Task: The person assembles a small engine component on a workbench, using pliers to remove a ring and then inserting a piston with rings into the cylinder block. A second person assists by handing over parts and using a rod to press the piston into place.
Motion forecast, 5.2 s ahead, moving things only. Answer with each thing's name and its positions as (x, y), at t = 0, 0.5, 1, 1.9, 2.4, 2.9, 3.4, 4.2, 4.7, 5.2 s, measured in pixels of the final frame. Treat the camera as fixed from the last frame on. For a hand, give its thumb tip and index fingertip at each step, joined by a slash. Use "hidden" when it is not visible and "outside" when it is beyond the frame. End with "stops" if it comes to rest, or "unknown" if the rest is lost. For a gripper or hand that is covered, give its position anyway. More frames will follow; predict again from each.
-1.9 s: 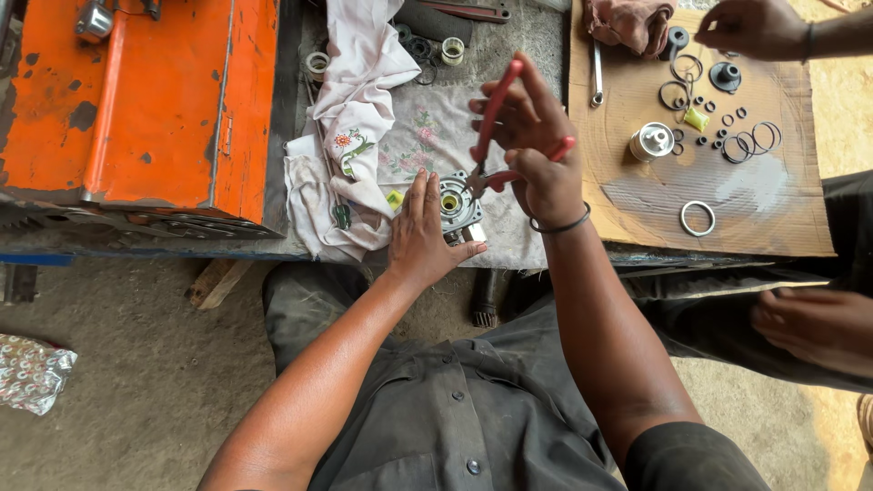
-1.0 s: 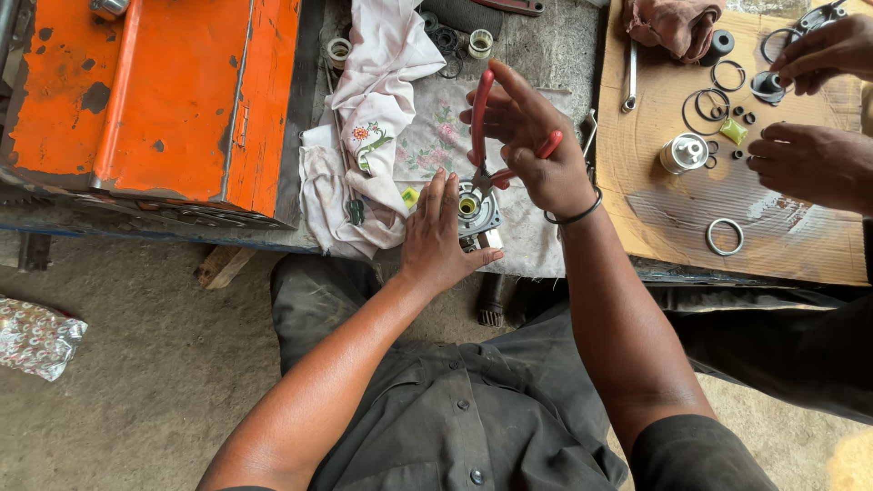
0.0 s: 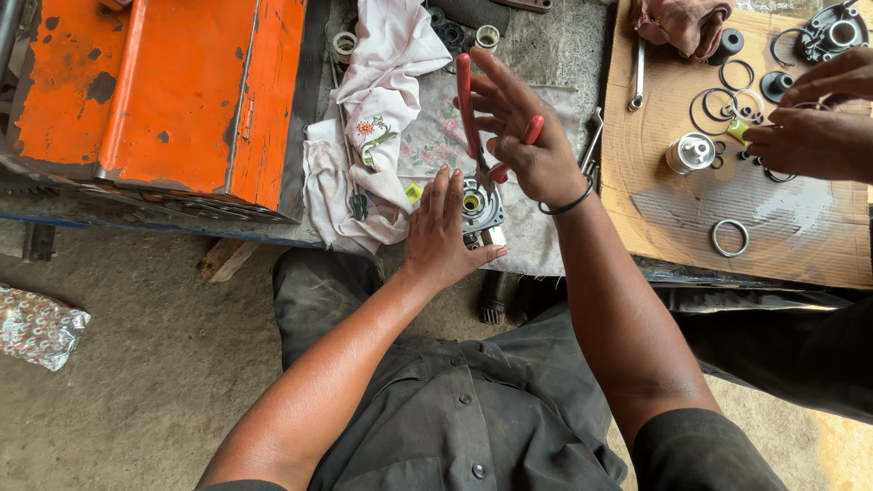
red-handled pliers: (488, 150) (492, 155) (491, 156) (492, 151) (491, 153) (490, 156) (490, 160) (546, 169) (554, 155) (520, 145)
left hand: (502, 253)/(455, 171) (502, 252)/(456, 172) (502, 251)/(456, 171) (503, 253)/(453, 170) (504, 253)/(451, 170) (504, 254)/(452, 171) (501, 252)/(451, 171) (496, 245)/(448, 168) (464, 252)/(429, 192) (406, 242)/(411, 207)
right hand: (508, 162)/(483, 52) (490, 147)/(496, 69) (489, 137)/(498, 65) (491, 182)/(494, 86) (490, 186)/(493, 94) (484, 188)/(489, 102) (482, 190)/(488, 109) (589, 128)/(586, 86) (605, 80)/(600, 87) (543, 58)/(545, 74)

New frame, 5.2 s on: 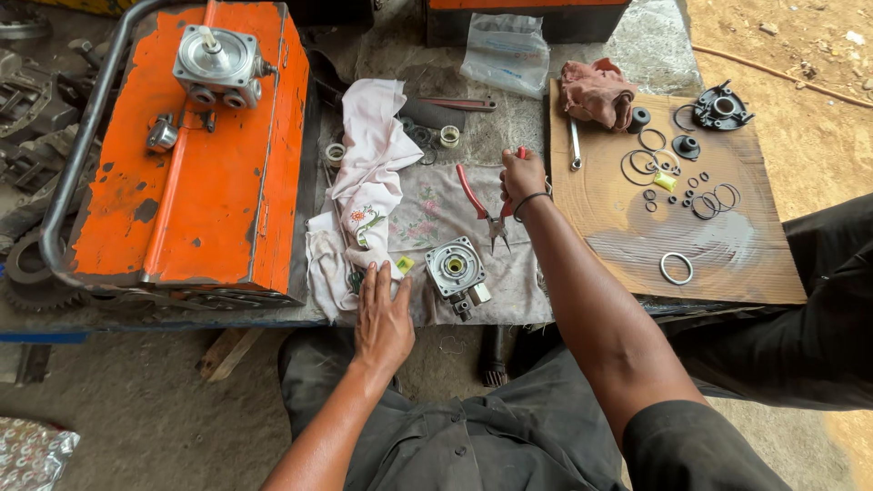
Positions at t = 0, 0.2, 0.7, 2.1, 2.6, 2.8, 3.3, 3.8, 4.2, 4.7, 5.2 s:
square aluminium cylinder block: (456, 269) (456, 269) (456, 269) (538, 300) (528, 349) (529, 353) (528, 362) (529, 355) (525, 348) (503, 349) (491, 357)
left hand: (402, 309)/(404, 276) (395, 298)/(399, 274) (375, 271)/(372, 267) (470, 314)/(461, 263) (506, 374)/(490, 309) (503, 371)/(491, 311) (498, 382)/(485, 313) (494, 379)/(483, 315) (490, 370)/(482, 309) (474, 362)/(466, 306) (471, 356)/(469, 305)
right hand: (499, 141)/(503, 153) (501, 158)/(515, 161) (412, 293)/(409, 258) (572, 281)/(520, 265) (549, 324)/(494, 323) (547, 325)/(491, 327) (546, 333)/(493, 333) (546, 334)/(492, 334) (550, 338)/(496, 333) (533, 341)/(483, 337) (525, 348)/(483, 344)

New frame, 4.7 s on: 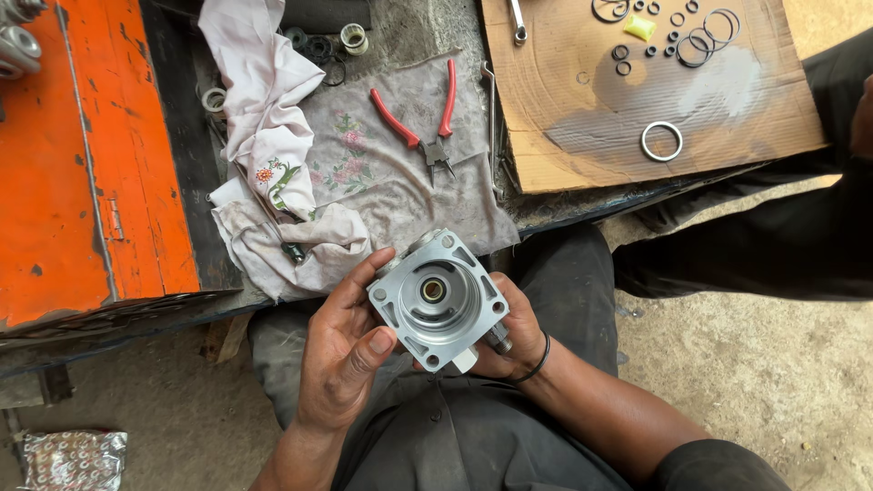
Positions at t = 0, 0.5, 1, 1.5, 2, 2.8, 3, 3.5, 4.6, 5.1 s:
square aluminium cylinder block: (436, 297) (425, 309) (437, 314) (434, 314) (439, 315) (419, 284) (416, 246) (404, 200) stops
left hand: (383, 333)/(390, 256) (377, 328)/(387, 257) (403, 300)/(405, 263) (398, 298)/(398, 263) (405, 301)/(400, 271) (380, 289)/(346, 263) (383, 279)/(362, 261) (367, 268)/(342, 227) (290, 223)/(306, 242) (296, 237)/(294, 221)
right hand: (480, 274)/(422, 284) (471, 285)/(424, 291) (481, 287)/(430, 295) (474, 286)/(430, 295) (468, 283)/(430, 293) (460, 283)/(433, 272) (435, 263)/(456, 227) (392, 231)/(411, 173) (324, 292)/(300, 265) (323, 272)/(320, 229)

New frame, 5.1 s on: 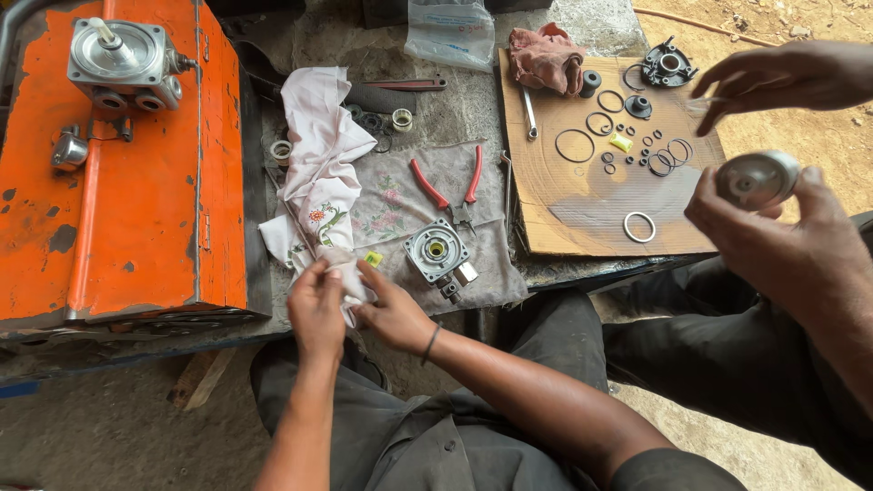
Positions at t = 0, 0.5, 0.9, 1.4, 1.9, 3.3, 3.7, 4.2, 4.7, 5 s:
large thin black O-ring: (574, 145) (574, 145) (574, 145) (591, 133) (530, 186) (391, 300) (394, 263) stops
left hand: (337, 272)/(336, 259) (315, 268)/(304, 252) (332, 283)/(297, 260) (322, 296)/(305, 278) (403, 255)/(400, 237) (388, 283)/(392, 280) (414, 252)/(416, 254) (407, 254)/(408, 254) (417, 259)/(412, 255) (418, 258)/(412, 255)
right hand: (358, 307)/(359, 268) (378, 349)/(366, 333) (558, 245)/(558, 242) (564, 152)/(562, 148) (540, 191)/(535, 186) (427, 262)/(431, 239) (430, 275)/(427, 242) (436, 260)/(426, 231) (426, 264)/(422, 240) (428, 278)/(417, 248)

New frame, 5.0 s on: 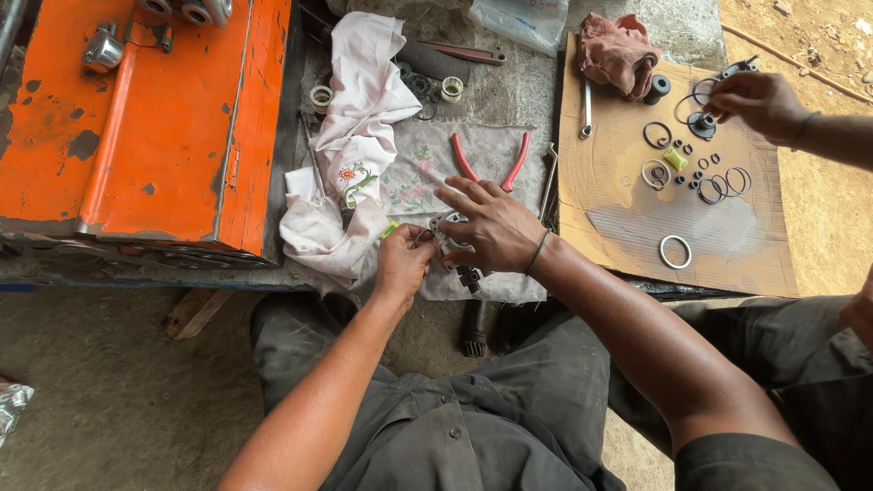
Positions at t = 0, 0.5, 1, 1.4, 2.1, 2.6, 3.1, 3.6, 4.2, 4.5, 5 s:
large thin black O-ring: (423, 239) (362, 260) (342, 269) (324, 269) (343, 253) (378, 274) (460, 228) stops
left hand: (439, 241)/(433, 236) (374, 263)/(370, 255) (353, 268)/(350, 260) (322, 266)/(329, 259) (345, 245)/(344, 244) (335, 245)/(343, 244) (440, 221)/(435, 214) (437, 228)/(436, 214) (442, 237)/(442, 217) (455, 264)/(443, 216) (457, 259)/(442, 217)
right hand: (448, 265)/(443, 231) (458, 235)/(460, 225) (441, 259)/(444, 237) (382, 275)/(379, 237) (355, 256)/(353, 251) (398, 283)/(408, 275) (481, 232)/(483, 231) (479, 225)/(487, 215) (479, 263)/(495, 234) (471, 265)/(487, 230) (471, 259)/(484, 235)

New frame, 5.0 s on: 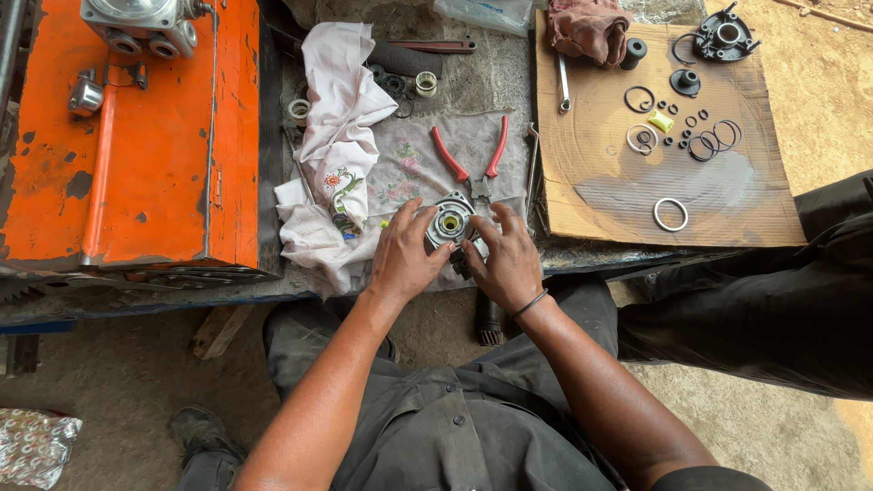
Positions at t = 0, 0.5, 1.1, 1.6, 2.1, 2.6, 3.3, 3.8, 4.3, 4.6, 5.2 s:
left hand: (450, 247)/(431, 208) (436, 239)/(429, 213) (439, 267)/(432, 235) (438, 272)/(436, 238) (441, 271)/(441, 242) (437, 265)/(433, 239) (456, 264)/(429, 206) (447, 266)/(426, 222) (439, 264)/(430, 222) (429, 256)/(418, 201) (428, 256)/(414, 206)
right hand: (463, 245)/(473, 220) (490, 235)/(470, 214) (485, 252)/(471, 235) (475, 259)/(465, 242) (464, 265)/(456, 243) (451, 259)/(461, 243) (445, 235)/(443, 205) (459, 247)/(471, 216) (451, 269)/(450, 249) (437, 262)/(431, 229) (443, 224)/(450, 201)

